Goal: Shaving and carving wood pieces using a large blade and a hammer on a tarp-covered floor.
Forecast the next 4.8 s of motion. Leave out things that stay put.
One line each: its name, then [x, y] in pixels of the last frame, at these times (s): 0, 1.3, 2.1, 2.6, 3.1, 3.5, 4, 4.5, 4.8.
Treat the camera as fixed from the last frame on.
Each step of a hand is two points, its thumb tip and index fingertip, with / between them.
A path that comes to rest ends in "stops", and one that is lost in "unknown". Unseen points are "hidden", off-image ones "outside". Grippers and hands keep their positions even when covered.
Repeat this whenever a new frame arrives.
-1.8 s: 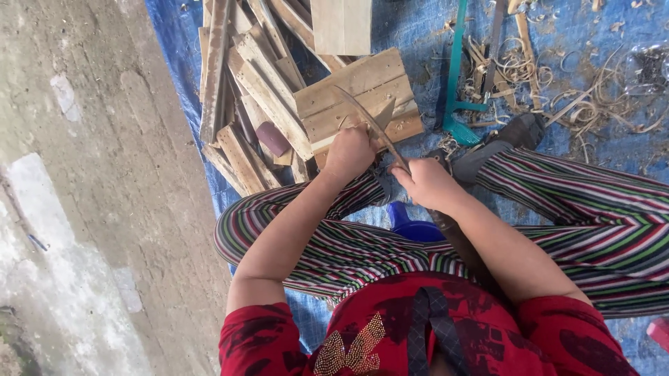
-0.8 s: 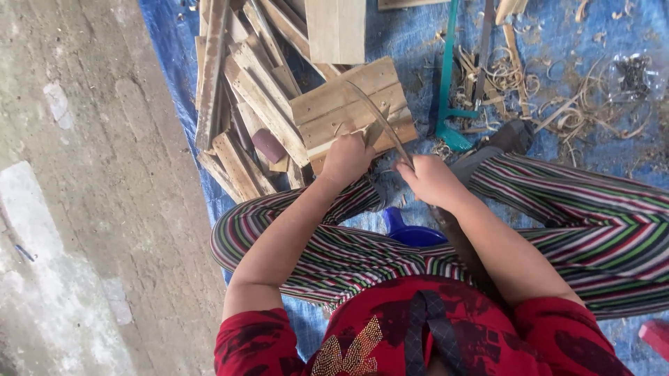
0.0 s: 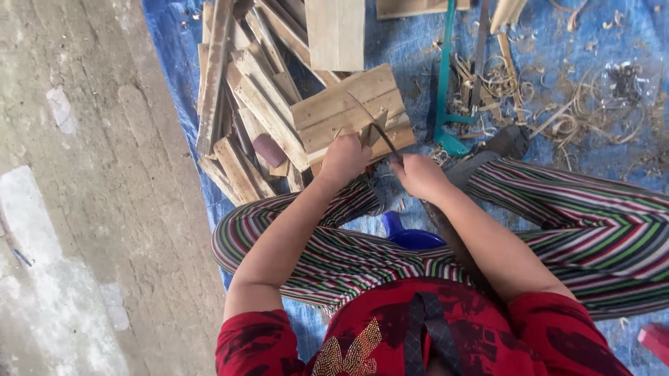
long-handled curved blade: [409, 173] [431, 166] [413, 178] [416, 178] [411, 183] [410, 175] [415, 169] [416, 163] [409, 164]
thin flat wooden slat: [371, 131] [379, 125] [382, 128] [384, 125] [376, 116] [373, 112] [372, 128] [364, 115] [362, 112]
left hand: [363, 147]/[357, 148] [363, 144]/[351, 157] [362, 151]/[352, 154] [362, 147]/[354, 150] [351, 148]/[348, 137] [348, 133]/[342, 132] [360, 136]/[357, 130] [364, 102]/[349, 105] [350, 101]/[340, 101]
right hand: [394, 157]/[401, 172] [420, 157]/[425, 160] [395, 174]/[409, 174] [406, 173]/[414, 171] [400, 178]/[409, 173] [402, 177]/[412, 167] [406, 165]/[411, 163] [395, 153]/[401, 169] [389, 156]/[402, 168]

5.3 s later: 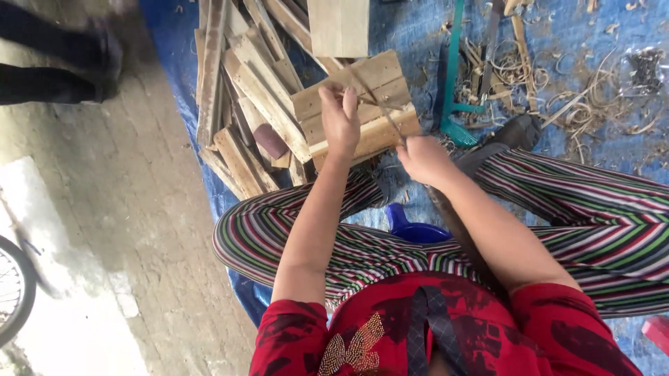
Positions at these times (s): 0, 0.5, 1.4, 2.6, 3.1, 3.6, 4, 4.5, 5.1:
long-handled curved blade: [413, 155] [416, 159] [416, 156] [422, 158] [433, 159] [439, 154] [441, 154] [425, 166] [438, 168]
thin flat wooden slat: [363, 100] [361, 101] [363, 101] [366, 92] [403, 103] [413, 98] [412, 97] [372, 128] [378, 132]
left hand: [348, 87]/[342, 88] [350, 90]/[340, 89] [344, 86]/[340, 87] [366, 97]/[340, 75] [380, 128]/[353, 84] [364, 127]/[355, 83] [378, 125]/[362, 73] [393, 123]/[346, 93] [392, 138]/[363, 100]
right hand: [396, 147]/[409, 161] [393, 145]/[408, 162] [397, 151]/[398, 161] [402, 152]/[421, 163] [404, 156]/[418, 101] [413, 160]/[414, 116] [418, 156]/[416, 127] [399, 166]/[395, 132] [417, 177]/[413, 144]

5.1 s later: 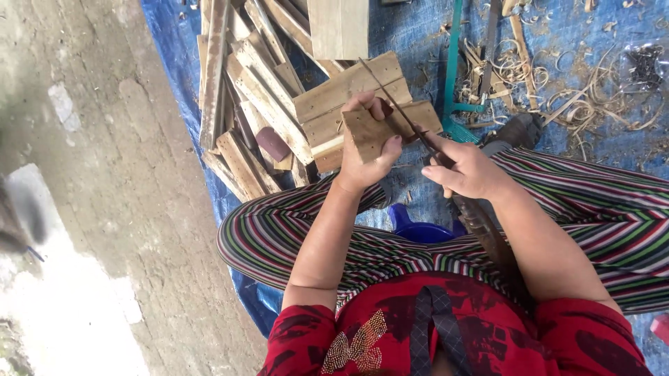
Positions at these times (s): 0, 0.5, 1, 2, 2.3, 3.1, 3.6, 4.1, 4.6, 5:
long-handled curved blade: [445, 165] [415, 155] [413, 160] [416, 159] [413, 159] [437, 149] [421, 161] [427, 154] [429, 155] [420, 168]
thin flat wooden slat: [385, 127] [366, 114] [362, 111] [366, 104] [368, 107] [353, 105] [371, 111] [362, 95] [357, 103] [348, 107]
left hand: [399, 133]/[371, 95] [357, 89]/[347, 90] [348, 88]/[344, 91] [359, 93]/[353, 81] [366, 85]/[354, 92] [344, 84]/[333, 52] [391, 99]/[343, 67] [372, 117]/[360, 47] [372, 114]/[354, 49] [375, 100]/[342, 65]
right hand: [424, 174]/[419, 140] [399, 147]/[398, 130] [407, 158]/[415, 162] [400, 151]/[394, 161] [402, 149]/[407, 156] [416, 142]/[421, 154] [400, 147]/[393, 148] [410, 143]/[400, 122] [415, 143]/[399, 123] [396, 156]/[391, 119]

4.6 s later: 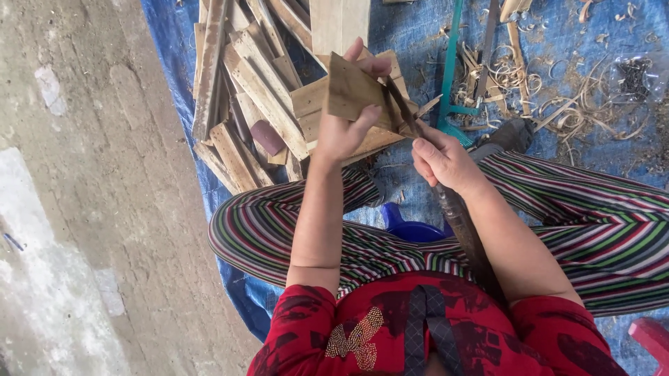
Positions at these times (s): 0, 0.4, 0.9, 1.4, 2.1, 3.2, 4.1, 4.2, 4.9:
long-handled curved blade: [430, 155] [420, 167] [427, 160] [437, 160] [430, 164] [436, 160] [436, 155] [433, 156] [438, 151]
thin flat wooden slat: [361, 99] [352, 103] [372, 88] [383, 110] [380, 105] [405, 118] [388, 94] [384, 91] [372, 114]
left hand: [375, 111]/[360, 44] [378, 97]/[347, 61] [410, 123]/[386, 80] [421, 96]/[355, 69] [394, 116]/[382, 54] [417, 130]/[401, 78] [389, 125]/[424, 82] [387, 120]/[417, 76] [390, 118]/[371, 70]
right hand: [416, 141]/[400, 121] [397, 154]/[392, 117] [411, 140]/[400, 142] [408, 143]/[406, 120] [407, 156]/[406, 129] [418, 148]/[419, 160] [423, 152]/[426, 163] [421, 154]/[432, 172] [422, 145]/[422, 142]

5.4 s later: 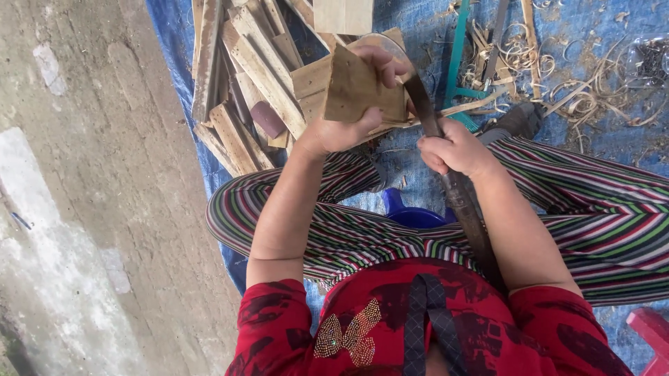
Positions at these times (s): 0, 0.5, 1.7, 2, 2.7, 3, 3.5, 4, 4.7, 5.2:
long-handled curved blade: [441, 148] [442, 148] [447, 154] [429, 169] [420, 156] [423, 153] [430, 148] [428, 145] [427, 145] [421, 148]
thin flat wooden slat: [363, 92] [352, 72] [371, 99] [389, 119] [385, 118] [387, 117] [379, 104] stops
left hand: [380, 111]/[384, 61] [381, 73]/[338, 18] [394, 93]/[378, 103] [384, 113]/[384, 116] [416, 148]/[376, 110] [386, 137]/[385, 105] [378, 112]/[376, 115] [374, 114]/[374, 113] [375, 117]/[370, 117] [378, 112]/[376, 114]
right hand: [423, 144]/[404, 120] [424, 147]/[406, 126] [430, 144]/[417, 127] [411, 161]/[422, 121] [408, 145]/[406, 115] [405, 146]/[402, 120] [407, 141]/[412, 128] [411, 143]/[393, 138] [410, 142]/[397, 141] [410, 138]/[409, 135]

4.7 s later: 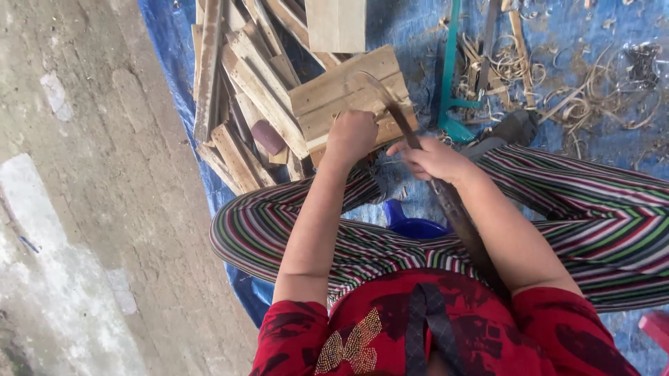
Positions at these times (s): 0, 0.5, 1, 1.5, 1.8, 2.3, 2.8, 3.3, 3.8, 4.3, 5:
long-handled curved blade: [421, 157] [417, 160] [432, 153] [413, 162] [415, 165] [409, 163] [414, 156] [416, 156] [420, 157] stops
left hand: [369, 131]/[365, 131] [372, 125]/[371, 127] [358, 124]/[357, 119] [362, 129]/[364, 128] [362, 132]/[362, 133] [361, 131]/[358, 136] [357, 127]/[355, 130] [359, 126]/[357, 128] [360, 126]/[359, 130] [361, 123]/[359, 129] [344, 131]/[347, 121]
right hand: [405, 154]/[391, 153] [405, 150]/[404, 147] [419, 145]/[412, 148] [400, 157]/[393, 159] [398, 158]/[391, 161] [397, 158]/[390, 162] [396, 151]/[398, 157] [402, 148]/[402, 154] [412, 151]/[417, 153] [416, 144]/[418, 152] [416, 151]/[420, 144]

